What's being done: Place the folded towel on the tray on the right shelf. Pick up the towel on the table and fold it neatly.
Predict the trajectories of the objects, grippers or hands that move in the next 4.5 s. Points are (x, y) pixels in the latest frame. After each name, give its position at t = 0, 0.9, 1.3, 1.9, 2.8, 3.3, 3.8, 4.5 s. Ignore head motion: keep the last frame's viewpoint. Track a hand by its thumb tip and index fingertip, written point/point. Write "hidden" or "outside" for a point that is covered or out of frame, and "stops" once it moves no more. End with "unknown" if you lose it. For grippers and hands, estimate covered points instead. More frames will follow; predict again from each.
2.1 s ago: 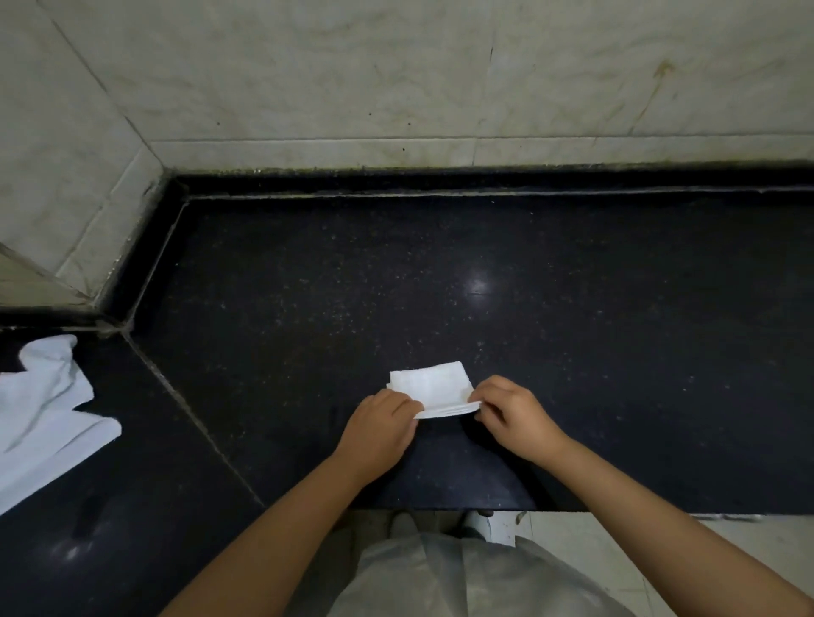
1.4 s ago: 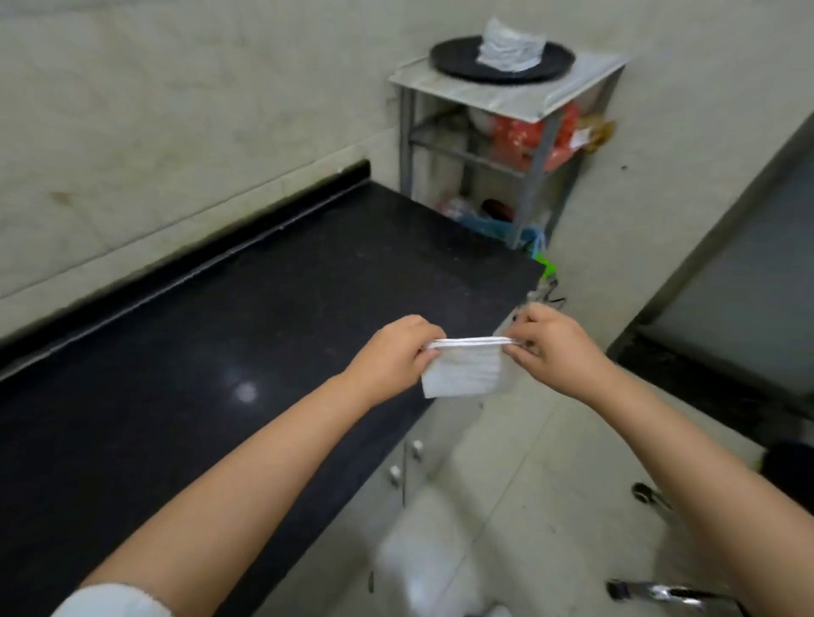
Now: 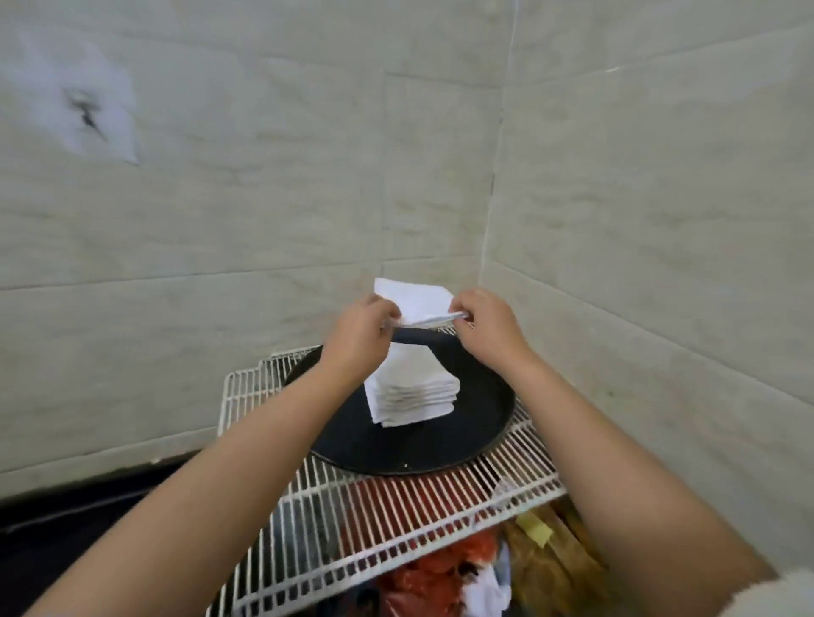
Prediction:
white towel: (417, 303) (417, 372) hidden hidden hidden hidden hidden hidden
left hand: (379, 319)/(392, 316) (211, 469)/(206, 433) unknown
right hand: (467, 318)/(454, 316) (306, 410)/(308, 387) unknown

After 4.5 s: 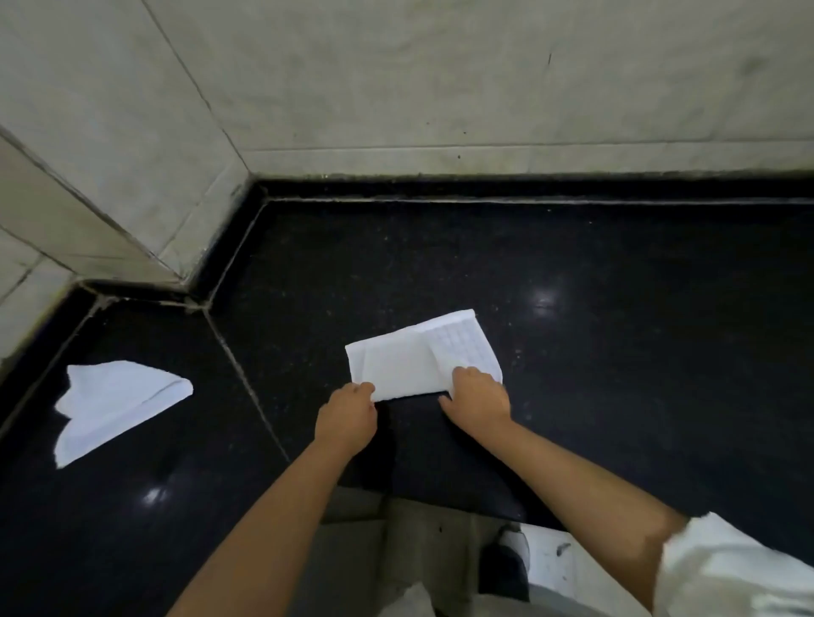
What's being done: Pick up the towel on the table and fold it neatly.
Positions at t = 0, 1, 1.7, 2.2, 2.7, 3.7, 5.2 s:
white towel: (422, 356) (508, 292) (493, 416) (494, 404) (492, 405) (496, 393) (450, 385)
left hand: (367, 400)/(367, 388) (442, 245)/(449, 239) (423, 389)/(408, 409) (428, 356)/(429, 352) (427, 357)/(432, 352) (427, 437)/(415, 431) (378, 412)/(371, 375)
right hand: (444, 390)/(458, 384) (633, 267)/(625, 266) (584, 427)/(566, 435) (575, 375)/(571, 384) (570, 379)/(558, 364) (582, 471)/(583, 462) (431, 453)/(428, 446)

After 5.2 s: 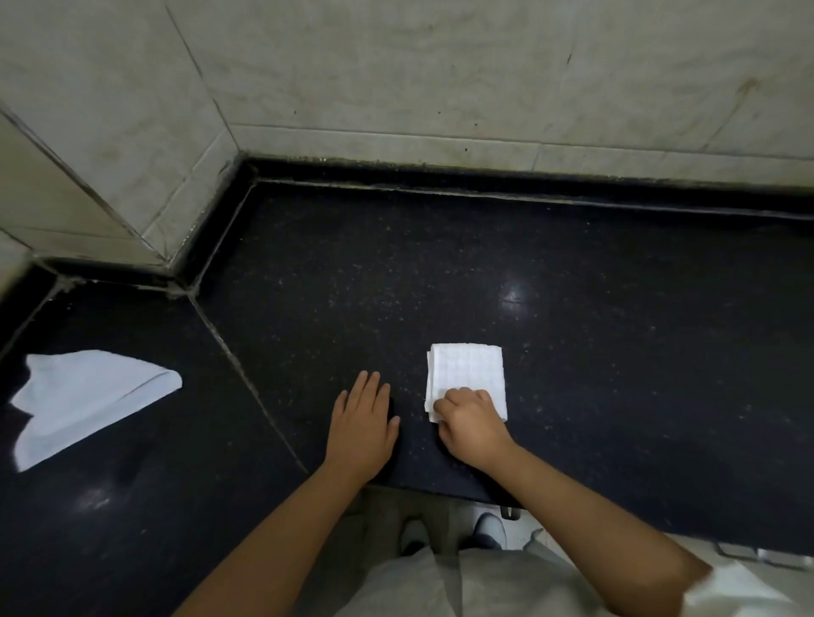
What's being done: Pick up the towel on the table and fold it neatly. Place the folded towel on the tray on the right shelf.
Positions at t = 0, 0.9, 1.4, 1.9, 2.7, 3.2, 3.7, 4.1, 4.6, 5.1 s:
white towel: (467, 378) (521, 394) outside outside hidden outside outside hidden hidden hidden
left hand: (396, 405)/(385, 367) (502, 423)/(489, 429) outside outside unknown
right hand: (448, 446)/(446, 439) (564, 424)/(547, 411) outside outside unknown

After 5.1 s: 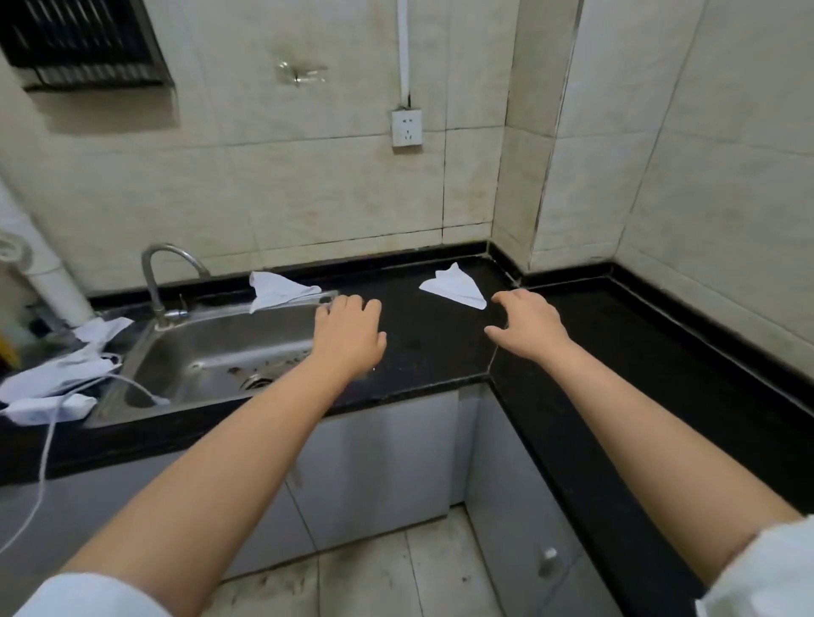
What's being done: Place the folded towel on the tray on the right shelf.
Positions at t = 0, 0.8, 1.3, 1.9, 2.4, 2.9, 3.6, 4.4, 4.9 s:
white towel: (454, 286) (454, 286) (452, 287) (462, 309) (628, 320) (638, 472) (647, 482) (653, 464) (657, 465)
left hand: (383, 328)/(372, 303) (418, 284)/(416, 277) (444, 294)/(441, 289) (455, 293)/(458, 303) (595, 280)/(605, 300) (587, 431)/(575, 433) (629, 416)/(631, 421) (572, 429)/(568, 423) (629, 427)/(637, 412)
right hand: (485, 327)/(494, 296) (478, 296)/(487, 297) (473, 299)/(481, 302) (477, 293)/(479, 294) (720, 343)/(722, 346) (686, 539)/(681, 546) (739, 515)/(732, 519) (682, 553)/(688, 539) (713, 520)/(702, 525)

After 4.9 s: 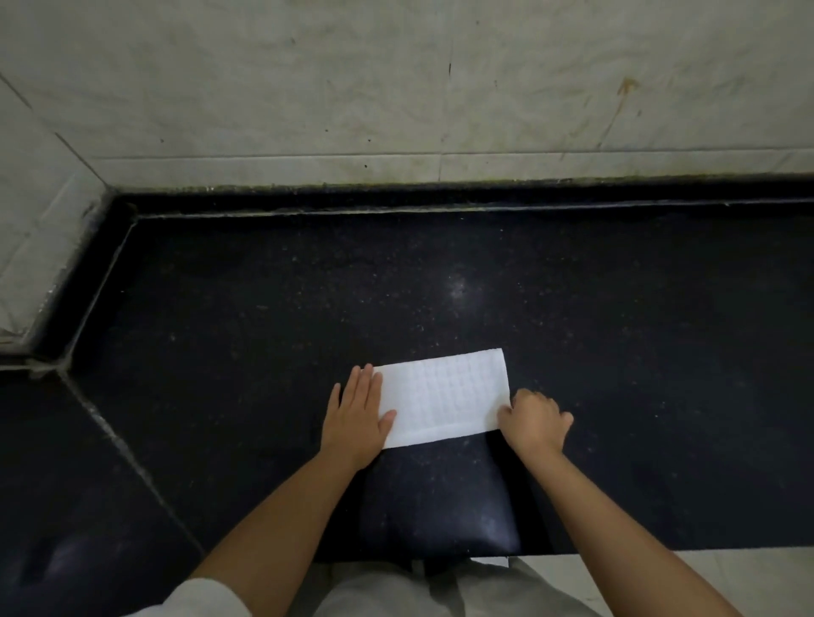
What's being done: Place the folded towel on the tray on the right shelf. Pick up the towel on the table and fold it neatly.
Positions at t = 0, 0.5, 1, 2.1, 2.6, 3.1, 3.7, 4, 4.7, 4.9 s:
white towel: (441, 397) (388, 398) (381, 403) outside outside outside outside outside hidden hidden
left hand: (395, 401)/(372, 365) (297, 407)/(269, 377) (346, 447)/(357, 438) outside outside outside outside outside unknown
right hand: (515, 399)/(513, 409) (354, 489)/(365, 463) (444, 483)/(421, 459) outside outside outside outside outside unknown

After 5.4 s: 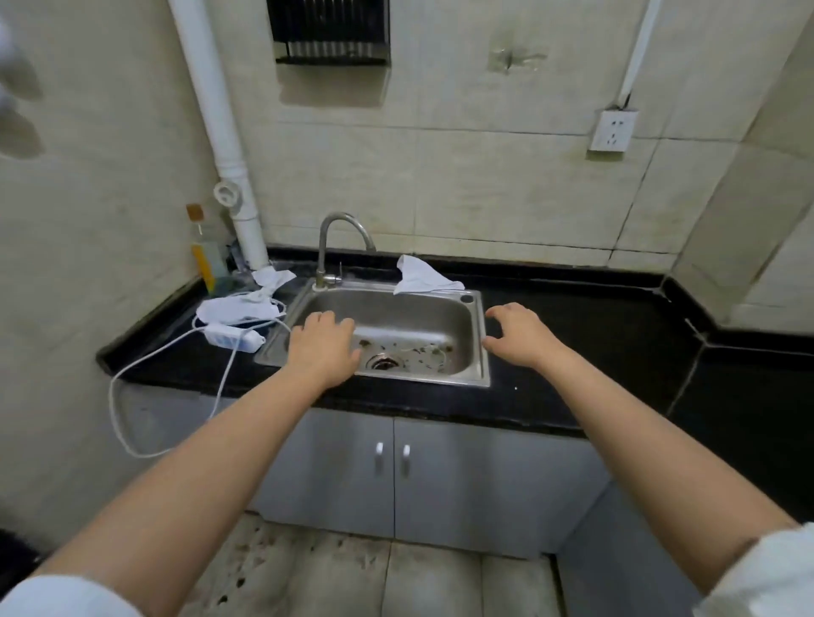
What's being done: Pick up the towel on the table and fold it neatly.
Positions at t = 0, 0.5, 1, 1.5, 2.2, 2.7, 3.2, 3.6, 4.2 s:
white towel: (422, 277) (422, 277) (422, 278) (447, 273) outside outside outside outside outside
left hand: (358, 346)/(346, 324) (400, 285)/(397, 280) (410, 288)/(405, 284) (434, 275)/(436, 274) (789, 312)/(792, 326) (762, 504)/(745, 502) (800, 502)/(792, 504) (803, 510)/outside (733, 526)/(743, 517)
right hand: (481, 340)/(486, 314) (465, 289)/(467, 292) (457, 283)/(462, 280) (464, 263)/(461, 266) outside outside outside outside outside

